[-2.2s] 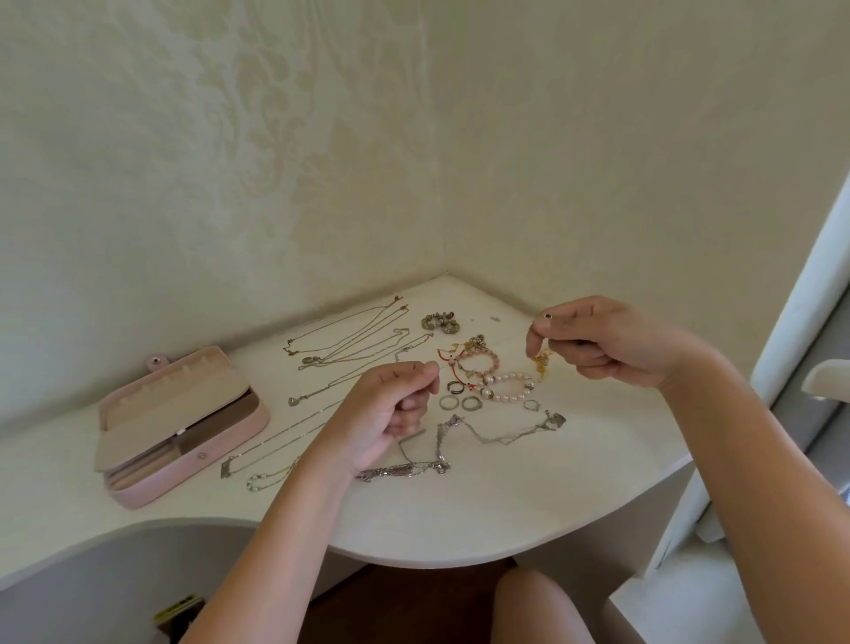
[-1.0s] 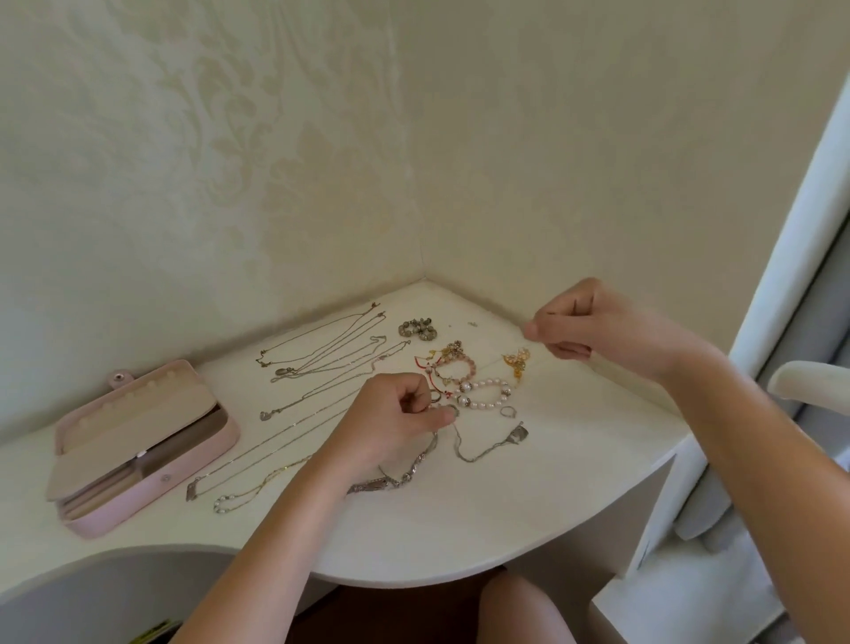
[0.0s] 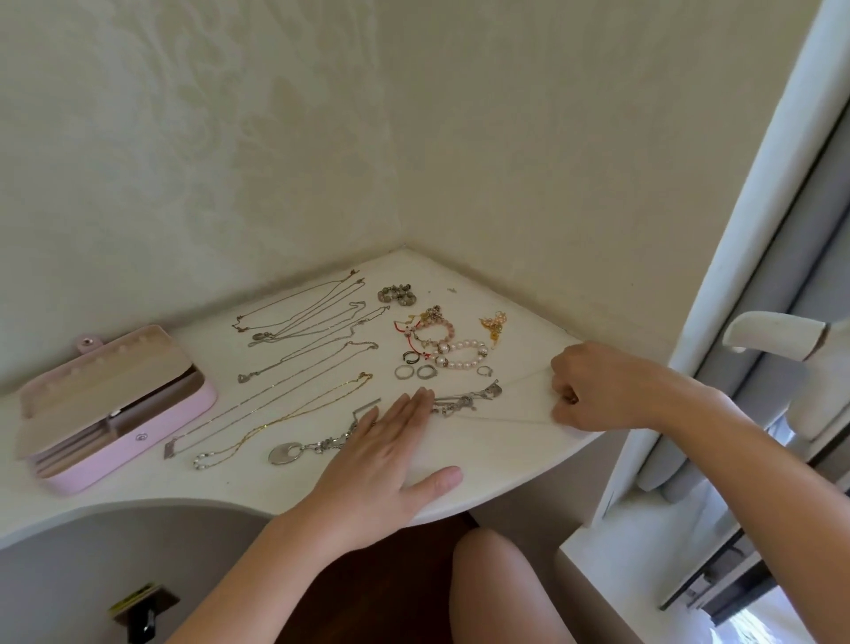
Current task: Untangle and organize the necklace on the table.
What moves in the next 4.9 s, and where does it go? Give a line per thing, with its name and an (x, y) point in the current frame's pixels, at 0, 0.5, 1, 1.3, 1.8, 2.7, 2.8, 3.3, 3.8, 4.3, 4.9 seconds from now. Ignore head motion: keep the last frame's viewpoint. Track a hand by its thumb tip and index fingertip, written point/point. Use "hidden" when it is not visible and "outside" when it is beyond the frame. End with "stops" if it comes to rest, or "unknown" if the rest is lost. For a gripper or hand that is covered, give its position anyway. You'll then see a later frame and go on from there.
tangled bunch of silver necklaces: (448, 406) (428, 418) (409, 411) (395, 409) (391, 409) (356, 418) (357, 418) (362, 427) (365, 433) (364, 426) (369, 434)
left hand: (460, 467)/(433, 379) (401, 402)/(418, 387) (371, 419)/(377, 373) (355, 415)/(346, 362) (382, 425)/(392, 371) (287, 435)/(335, 387) (313, 419)/(349, 385) (365, 439)/(360, 441) (359, 435)/(355, 438) (361, 437)/(350, 450) (363, 439)/(357, 453)
right hand: (559, 402)/(589, 395) (536, 420)/(574, 407) (523, 416)/(557, 403) (524, 421)/(544, 415) (394, 382)/(388, 383) (390, 410)/(377, 403) (390, 408)/(378, 401) (375, 432)/(373, 423) (376, 438)/(364, 444) (376, 428)/(373, 429) (382, 403)/(384, 410)

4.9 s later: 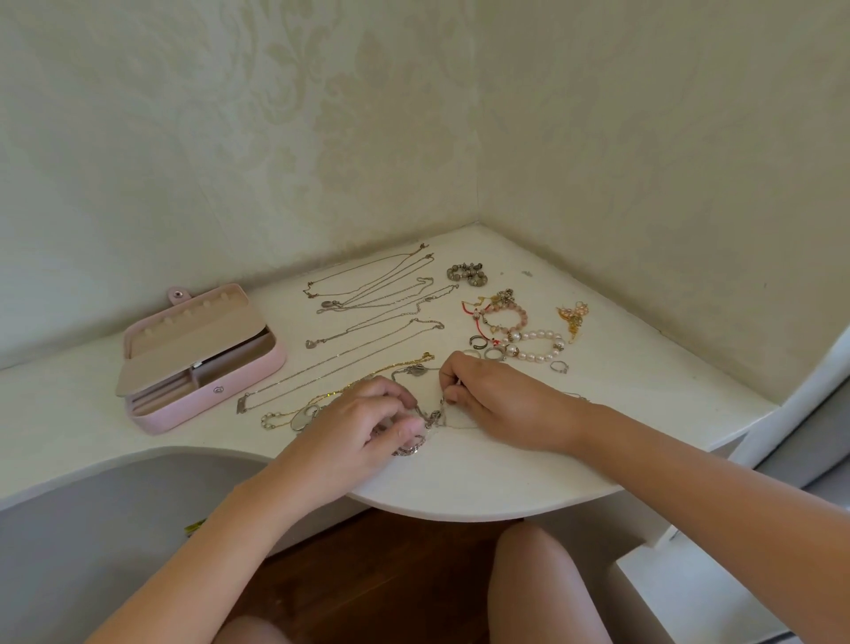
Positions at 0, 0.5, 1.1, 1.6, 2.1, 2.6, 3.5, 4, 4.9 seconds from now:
tangled bunch of silver necklaces: (430, 418) (424, 412) (405, 401) (382, 394) (404, 397) (404, 398) (394, 404) (429, 418) (427, 410)
left hand: (425, 424)/(417, 436) (436, 402)/(437, 406) (421, 343)/(412, 361) (375, 306)/(360, 351) (393, 393)/(404, 413) (423, 428)/(395, 421) (357, 434)/(353, 336) (432, 476)/(412, 350) (428, 482)/(404, 358)
right hand: (447, 388)/(448, 395) (452, 371)/(452, 383) (436, 406)/(437, 413) (432, 405)/(416, 427) (437, 393)/(418, 414) (437, 392)/(420, 416) (486, 383)/(470, 412) (496, 402)/(493, 411) (454, 383)/(449, 392)

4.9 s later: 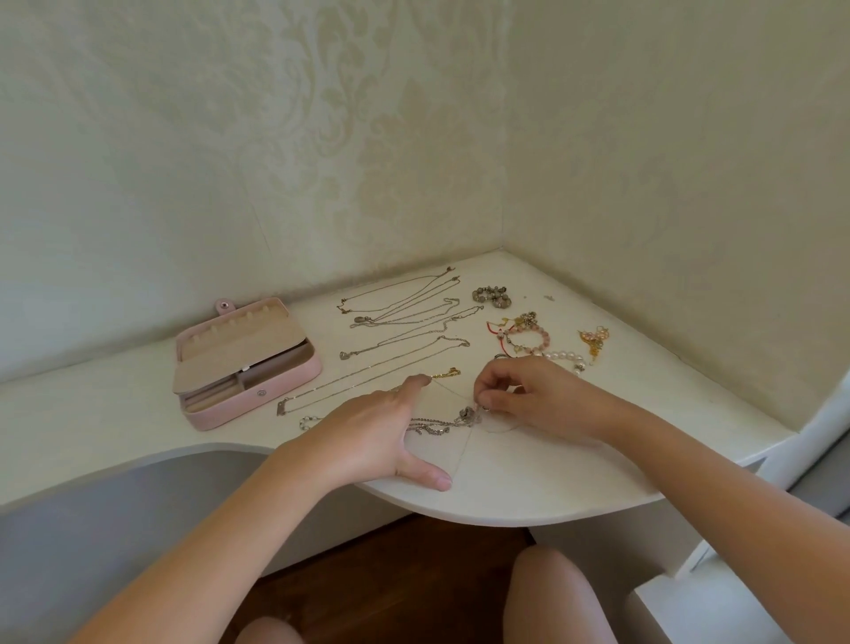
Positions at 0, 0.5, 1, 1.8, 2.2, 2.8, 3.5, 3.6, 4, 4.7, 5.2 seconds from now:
left hand: (455, 486)/(434, 370) (464, 398)/(457, 383) (463, 384)/(461, 386) (452, 388)/(447, 400) (466, 380)/(461, 366) (450, 365)/(446, 367) (431, 358)/(430, 361) (427, 358)/(425, 362) (424, 350)/(423, 358) (415, 336)/(410, 347) (409, 337)/(409, 358)
right hand: (480, 396)/(476, 404) (474, 377)/(471, 389) (462, 392)/(459, 377) (472, 350)/(475, 348) (453, 357)/(455, 352) (455, 343)/(455, 341) (438, 382)/(428, 363) (442, 386)/(427, 368) (453, 389)/(444, 388) (456, 353)/(455, 347) (453, 356)/(440, 369)

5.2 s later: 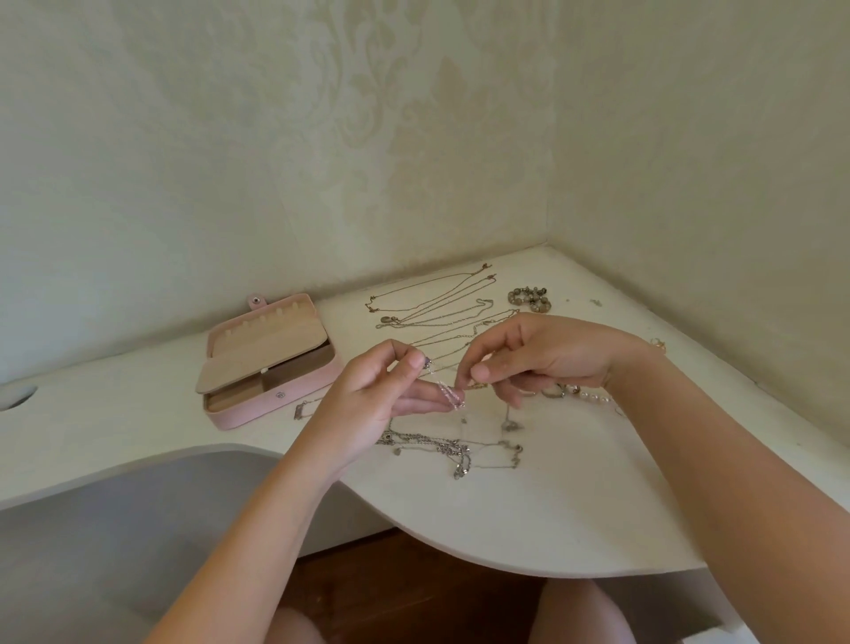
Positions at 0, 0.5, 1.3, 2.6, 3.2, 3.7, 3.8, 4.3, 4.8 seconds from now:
tangled bunch of silver necklaces: (457, 441) (462, 435) (467, 436) (432, 395) (444, 381) (449, 385) (450, 385) (437, 375) (459, 396)
left hand: (422, 352)/(423, 375) (442, 350)/(441, 367) (424, 335)/(423, 347) (390, 244)/(382, 264) (389, 193)/(391, 220) (400, 187)/(398, 217) (392, 199)/(387, 223) (339, 222)/(336, 245) (332, 250)/(334, 275)
right hand: (470, 376)/(456, 390) (446, 376)/(448, 372) (467, 426)/(462, 418) (470, 387)/(480, 400) (475, 332)/(484, 321) (447, 348)/(438, 343) (447, 342)/(440, 345) (466, 307)/(469, 316) (488, 302)/(453, 311)

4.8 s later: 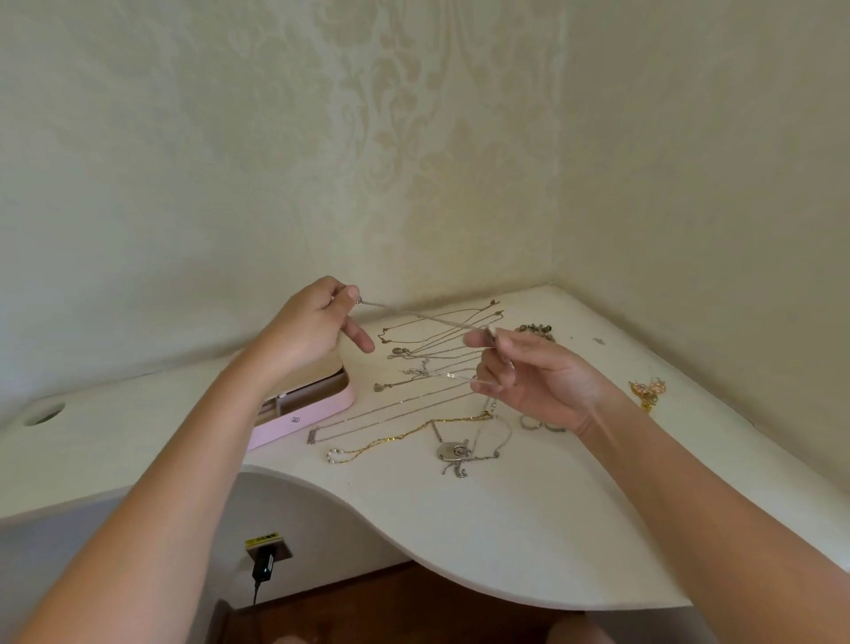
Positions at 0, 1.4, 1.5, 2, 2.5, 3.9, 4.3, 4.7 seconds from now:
tangled bunch of silver necklaces: (465, 425) (585, 463) (579, 468) (500, 464) (478, 465) (507, 453) stops
left hand: (353, 287)/(354, 308) (403, 345)/(410, 369) (398, 382)/(408, 400) (394, 421)/(389, 409) (453, 464)/(460, 445) (448, 411)/(449, 416) (443, 413)/(448, 414) (430, 384)/(437, 397)
right hand: (493, 339)/(461, 346) (561, 400)/(583, 431) (544, 419)/(556, 448) (502, 430)/(510, 448) (479, 464)/(485, 459) (463, 402)/(457, 403) (458, 402)/(460, 403) (455, 403)/(457, 401)

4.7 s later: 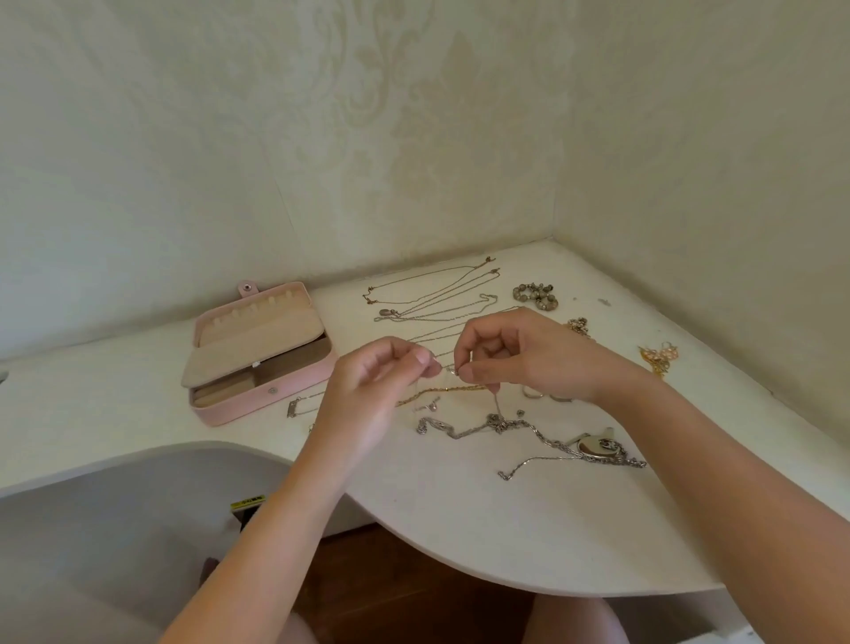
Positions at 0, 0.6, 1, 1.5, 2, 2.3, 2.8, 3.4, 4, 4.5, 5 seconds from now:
tangled bunch of silver necklaces: (518, 429) (514, 427) (516, 426) (521, 438) (527, 374) (522, 361) (491, 397) (467, 445) (443, 457) (562, 433) (581, 423)
left hand: (427, 353)/(435, 368) (439, 339)/(445, 364) (429, 322)/(424, 350) (380, 284)/(380, 288) (316, 266)/(345, 225) (315, 319)/(351, 267) (316, 343)/(325, 336) (308, 344)/(319, 325) (316, 326)/(310, 321) (318, 356)/(347, 311) (383, 415)/(420, 391)
right hand: (455, 374)/(458, 372) (459, 355)/(462, 362) (463, 358)/(471, 366) (496, 403)/(494, 393) (559, 299)/(593, 352) (608, 275)/(656, 304) (709, 293)/(766, 349) (729, 390)/(770, 402) (477, 459)/(495, 455) (652, 385)/(641, 395) (744, 412)/(717, 426)

